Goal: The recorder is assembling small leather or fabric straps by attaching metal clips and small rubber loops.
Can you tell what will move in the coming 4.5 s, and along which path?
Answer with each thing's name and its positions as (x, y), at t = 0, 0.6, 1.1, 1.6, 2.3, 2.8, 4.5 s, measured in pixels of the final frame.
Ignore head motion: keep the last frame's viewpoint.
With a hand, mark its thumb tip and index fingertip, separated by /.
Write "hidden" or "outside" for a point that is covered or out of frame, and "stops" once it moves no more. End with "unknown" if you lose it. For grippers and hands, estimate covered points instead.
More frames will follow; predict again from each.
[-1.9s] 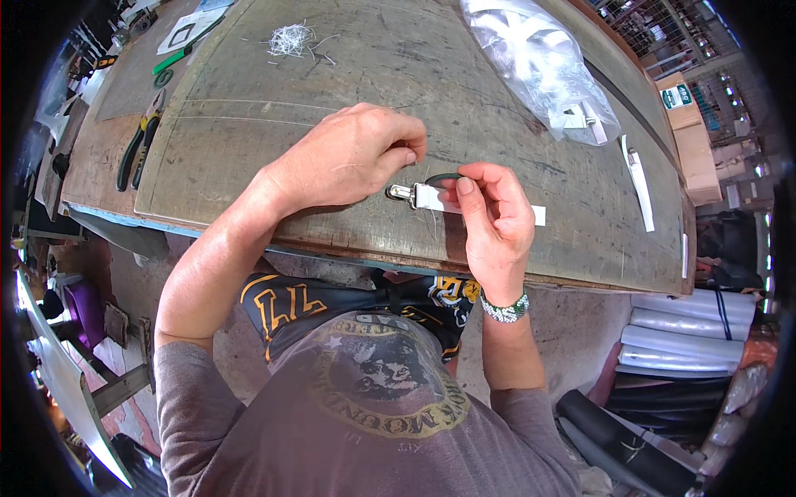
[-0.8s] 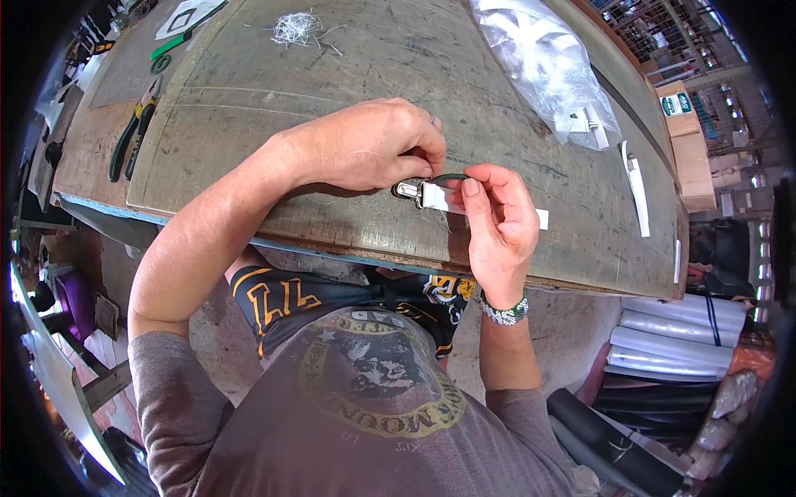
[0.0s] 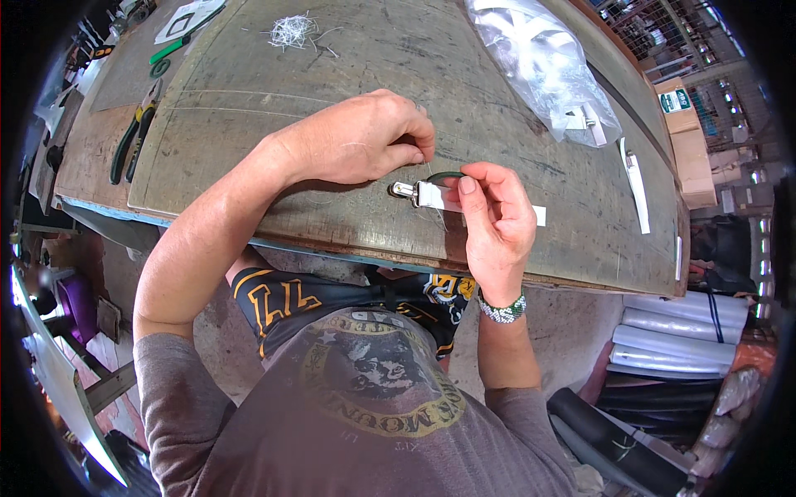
dark green curved thread snips: (449, 175) (478, 170) (501, 167) (499, 174) (520, 172) (506, 183) (546, 192)
left hand: (418, 159)/(419, 153) (430, 166)/(431, 158) (399, 220)/(430, 159) (358, 163)/(377, 100) (433, 214)/(452, 196) (440, 184)/(435, 180) (315, 21)/outside

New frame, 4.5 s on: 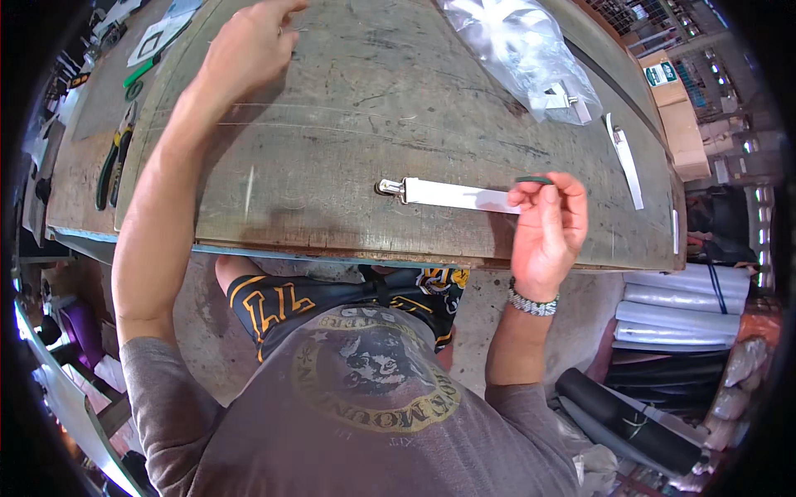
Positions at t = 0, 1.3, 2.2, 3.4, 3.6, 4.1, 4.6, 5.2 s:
dark green curved thread snips: (536, 180) (640, 228) (638, 226) (455, 166) (440, 166) (434, 166) stops
white strap with metal clip: hidden (566, 107) (572, 130) (384, 182) stops
left hand: (295, 26)/(300, 3) (544, 125)/(536, 106) (569, 127)/(543, 126) (402, 170)/(403, 160) (403, 163)/(401, 155) (405, 159)/(402, 153) stops
right hand: (553, 193)/(553, 173) (641, 238)/(641, 236) (641, 235)/(642, 234) (472, 171)/(469, 159) (459, 170)/(455, 158) (452, 169)/(451, 159) stops

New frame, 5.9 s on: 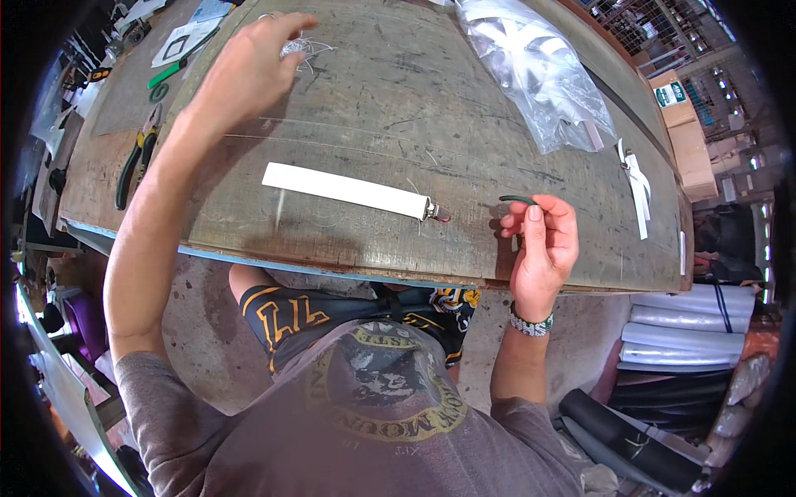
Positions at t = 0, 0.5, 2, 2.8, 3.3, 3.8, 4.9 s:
dark green curved thread snips: (519, 199) (517, 202) (444, 213) (558, 194) (561, 201) (562, 196) (457, 186)
white strap with metal clip: (353, 190) (293, 181) (298, 177) (353, 192) (423, 145) (396, 191) (317, 167)
left hand: (312, 45)/(318, 27) (412, 217)/(412, 206) (417, 197)/(411, 188) (321, 42)/(320, 28) (405, 157)/(404, 144) (417, 199)/(430, 179) unknown
right hand: (533, 210)/(533, 198) (533, 212)/(534, 200) (459, 216)/(457, 207) (571, 207)/(572, 198) (574, 211)/(575, 203) (575, 208)/(575, 200) (476, 193)/(473, 181)

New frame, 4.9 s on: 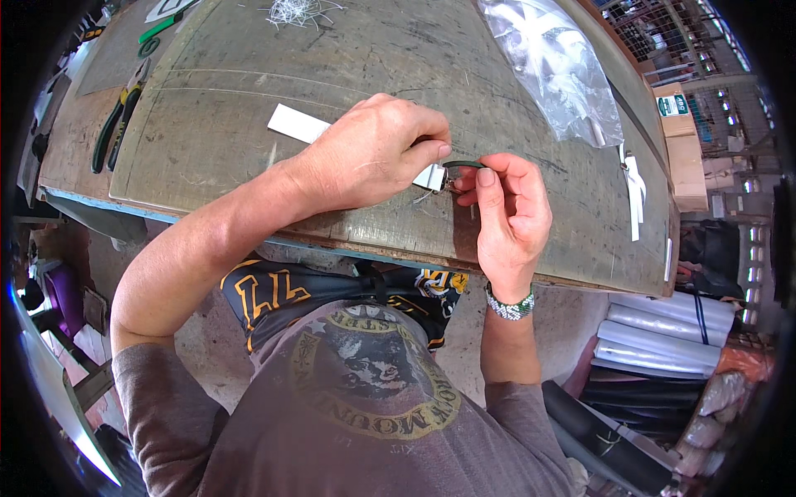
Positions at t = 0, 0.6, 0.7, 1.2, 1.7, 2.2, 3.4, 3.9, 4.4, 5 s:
dark green curved thread snips: (465, 164) (462, 163) (461, 163) (506, 168) (524, 175) (478, 173) (464, 175) (571, 184) (640, 252) (636, 252)
white strap with metal clip: (313, 129) (313, 129) (313, 129) (313, 129) (313, 129) (315, 129) (299, 128) (396, 164) (454, 159) (629, 178)
right hand: (485, 174)/(483, 161) (482, 170)/(479, 161) (482, 170)/(479, 161) (525, 182)/(525, 167) (541, 189)/(542, 177) (495, 182)/(491, 170) (480, 186)/(479, 175) (583, 200)/(586, 188) (641, 263)/(642, 259) (636, 264)/(635, 260)

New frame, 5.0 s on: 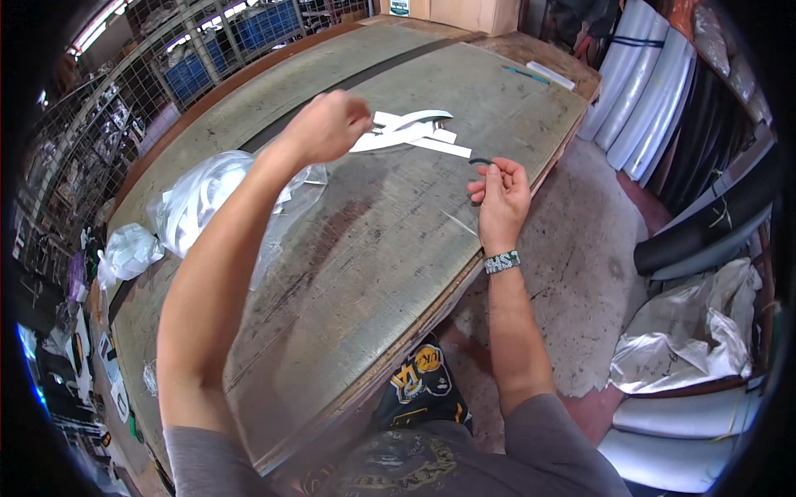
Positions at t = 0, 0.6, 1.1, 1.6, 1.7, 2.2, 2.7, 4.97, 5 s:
dark green curved thread snips: (483, 160) (482, 161) (489, 156) (498, 155) (483, 146) hidden hidden (276, 354) (275, 358)
left hand: (369, 124)/(363, 120) (264, 241)/(257, 227) (264, 235)/(262, 213) (315, 199)/(310, 188) (294, 207)/(288, 195) (280, 198)/(278, 191) (270, 190)/(258, 183) (259, 405)/(247, 385) (259, 406)/(247, 384)
right hand: (496, 166)/(494, 163) (495, 165)/(493, 162) (500, 162)/(500, 158) (508, 158)/(511, 151) (491, 145)/(492, 140) (493, 148)/(493, 145) (490, 139)/(494, 137) (282, 350)/(278, 338) (281, 355)/(277, 344)

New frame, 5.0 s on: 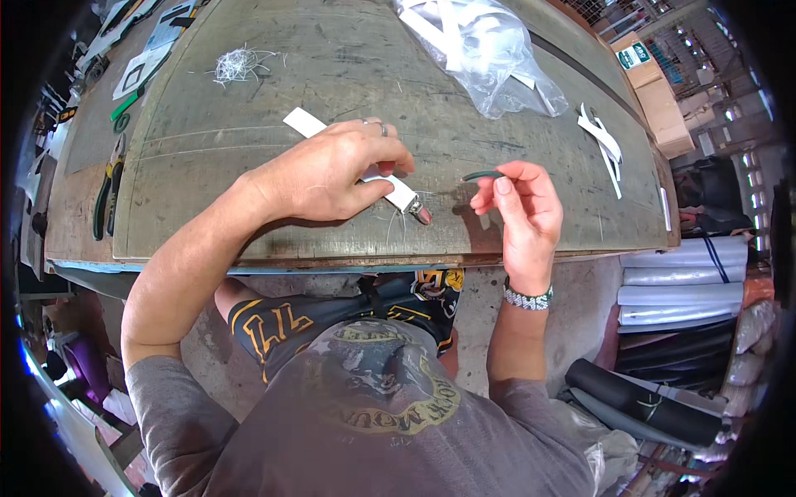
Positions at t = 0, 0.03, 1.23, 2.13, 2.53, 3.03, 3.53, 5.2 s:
dark green curved thread snips: (485, 175) (481, 177) (443, 193) (452, 185) (456, 181) (508, 176) (510, 173) (434, 211)
white strap with metal clip: (379, 178) (378, 178) (325, 134) (325, 134) (325, 134) (325, 134) (325, 134) (317, 132)
left hand: (390, 196)/(403, 168) (390, 197)/(405, 167) (416, 181)/(410, 177) (417, 182)/(409, 176) (400, 126)/(392, 135) (251, 54)/(260, 33) (397, 234)/(423, 220) (415, 196)/(404, 188)
right hand: (508, 181)/(504, 168) (502, 183)/(498, 171) (459, 198)/(459, 186) unknown

